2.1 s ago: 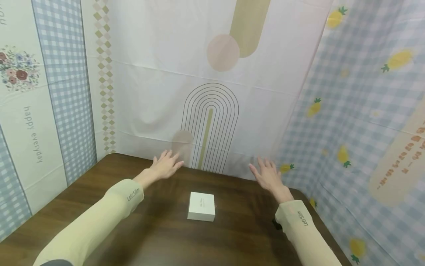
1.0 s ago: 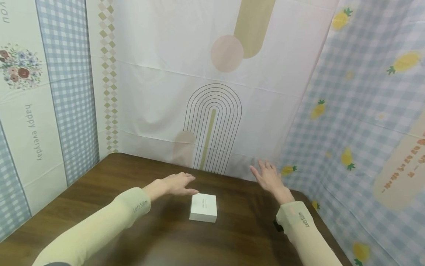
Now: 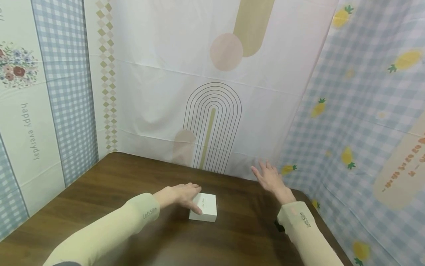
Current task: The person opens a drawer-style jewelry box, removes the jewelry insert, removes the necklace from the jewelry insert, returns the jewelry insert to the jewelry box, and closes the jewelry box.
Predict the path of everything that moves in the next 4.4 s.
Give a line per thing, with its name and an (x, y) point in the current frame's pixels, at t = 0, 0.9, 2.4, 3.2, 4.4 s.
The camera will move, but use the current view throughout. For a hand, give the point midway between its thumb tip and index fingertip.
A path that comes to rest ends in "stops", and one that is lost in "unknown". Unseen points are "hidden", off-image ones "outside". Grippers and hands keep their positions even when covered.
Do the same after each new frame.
right hand: (257, 163) (256, 167) (240, 191) (230, 201) (218, 207)

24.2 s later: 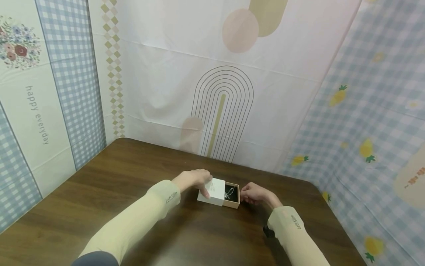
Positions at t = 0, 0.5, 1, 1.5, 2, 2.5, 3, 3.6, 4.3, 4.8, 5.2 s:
right hand: (244, 198) (245, 198) (246, 197) (246, 196) (246, 196) (247, 196) (247, 197) (248, 194) (250, 193) (248, 183) (242, 186)

